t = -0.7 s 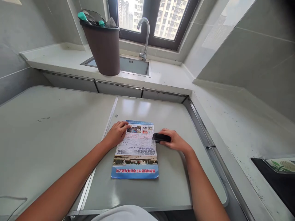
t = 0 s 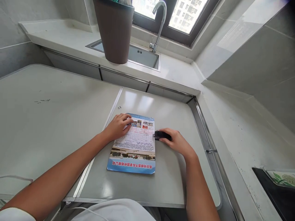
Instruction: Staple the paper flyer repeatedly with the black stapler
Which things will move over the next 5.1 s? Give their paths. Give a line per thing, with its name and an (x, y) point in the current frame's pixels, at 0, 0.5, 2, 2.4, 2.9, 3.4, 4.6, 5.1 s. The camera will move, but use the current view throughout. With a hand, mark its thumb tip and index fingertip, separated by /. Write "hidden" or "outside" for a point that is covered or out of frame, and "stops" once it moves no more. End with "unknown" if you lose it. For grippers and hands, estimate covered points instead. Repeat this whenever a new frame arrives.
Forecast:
black stapler: (163, 136) (150, 134) (125, 142) (125, 142) (123, 126) (128, 136) (125, 148) (124, 148)
left hand: (130, 126)/(133, 123) (129, 125)/(135, 123) (112, 114)/(118, 115) (110, 112)/(115, 112) (106, 105)/(115, 104) (107, 104)/(108, 109) outside unknown
right hand: (162, 138)/(159, 134) (155, 137)/(154, 132) (136, 143)/(133, 139) (131, 148)/(129, 137) (128, 135)/(118, 129) (128, 140)/(128, 134) (125, 151)/(126, 143) (125, 151)/(126, 144)

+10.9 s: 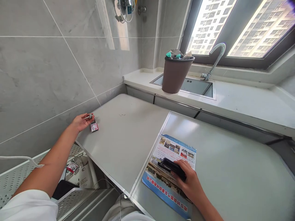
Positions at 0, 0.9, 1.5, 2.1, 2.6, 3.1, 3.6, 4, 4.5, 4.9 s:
black stapler: (172, 168) (177, 167) (196, 173) (196, 168) (195, 165) (194, 165) (205, 157) (201, 158) stops
silver staple strip: (88, 117) (156, 128) (173, 128) (172, 127) (175, 128) (178, 129) stops
left hand: (91, 115)/(93, 114) (158, 129)/(157, 128) (172, 129)/(172, 128) (172, 128)/(171, 128) (174, 125)/(172, 126) (183, 142)/(185, 143) (184, 144)/(191, 138) (186, 149)/(188, 148) (187, 154)/(188, 153) (187, 153)/(188, 153)
right hand: (173, 170)/(172, 166) (180, 172)/(177, 166) (199, 180)/(195, 173) (198, 174)/(193, 161) (196, 171)/(194, 161) (193, 167)/(192, 157) (206, 160)/(205, 150) (201, 161)/(200, 151) (200, 162)/(197, 153) (200, 162)/(198, 154)

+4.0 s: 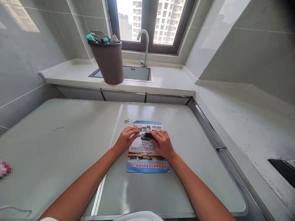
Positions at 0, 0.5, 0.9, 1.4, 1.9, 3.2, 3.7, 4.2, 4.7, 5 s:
black stapler: (150, 137) (148, 138) (149, 138) (151, 138) (151, 138) (144, 151) (156, 134) (150, 140) stops
left hand: (139, 135)/(140, 133) (141, 139)/(142, 138) (140, 139)/(142, 137) (140, 140)/(144, 136) (139, 140)/(143, 138) (142, 150)/(141, 142) (138, 144)/(142, 140) stops
right hand: (151, 139)/(148, 132) (150, 140)/(147, 134) (150, 140)/(148, 134) (151, 140)/(149, 134) (152, 140)/(149, 134) (146, 150)/(141, 145) (155, 137)/(153, 131) (150, 142)/(147, 136) (164, 140)/(161, 138) (162, 141)/(159, 139)

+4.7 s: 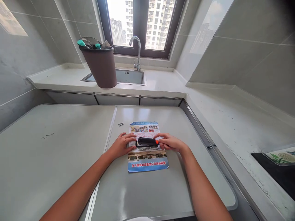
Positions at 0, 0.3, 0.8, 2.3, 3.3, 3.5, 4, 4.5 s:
silver staple strip: (121, 124) (121, 124) (121, 124) (121, 124) (121, 124) (122, 125) (126, 128) (130, 132)
silver staple strip: hidden hidden hidden hidden (173, 126) (169, 127) (166, 129) (165, 124)
left hand: (135, 147)/(137, 142) (135, 147)/(137, 142) (134, 148)/(135, 138) (128, 135)/(130, 131) (121, 131)/(123, 128) (120, 131)/(121, 124) (120, 132)/(123, 132) (127, 135)/(132, 132)
right hand: (158, 142)/(155, 140) (157, 142)/(153, 141) (151, 144)/(149, 137) (143, 151)/(143, 146) (172, 126)/(169, 127) (171, 129)/(167, 126) (166, 129)/(164, 129) (166, 129)/(163, 126)

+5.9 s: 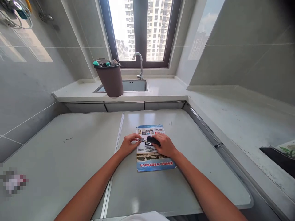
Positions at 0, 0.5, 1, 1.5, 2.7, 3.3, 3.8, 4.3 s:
black stapler: (153, 142) (153, 143) (154, 142) (154, 143) (154, 143) (158, 142) (151, 151) hidden
left hand: (142, 142)/(142, 139) (143, 144)/(145, 143) (143, 143)/(145, 142) (144, 144)/(146, 143) (144, 143)/(145, 143) (144, 146)/(146, 146) (146, 154)/(146, 145) (145, 147)/(147, 140)
right hand: (154, 144)/(151, 139) (154, 145)/(151, 141) (155, 144)/(152, 139) (155, 145)/(152, 139) (155, 145)/(152, 139) (158, 145)/(155, 139) (150, 154)/(146, 148) unknown

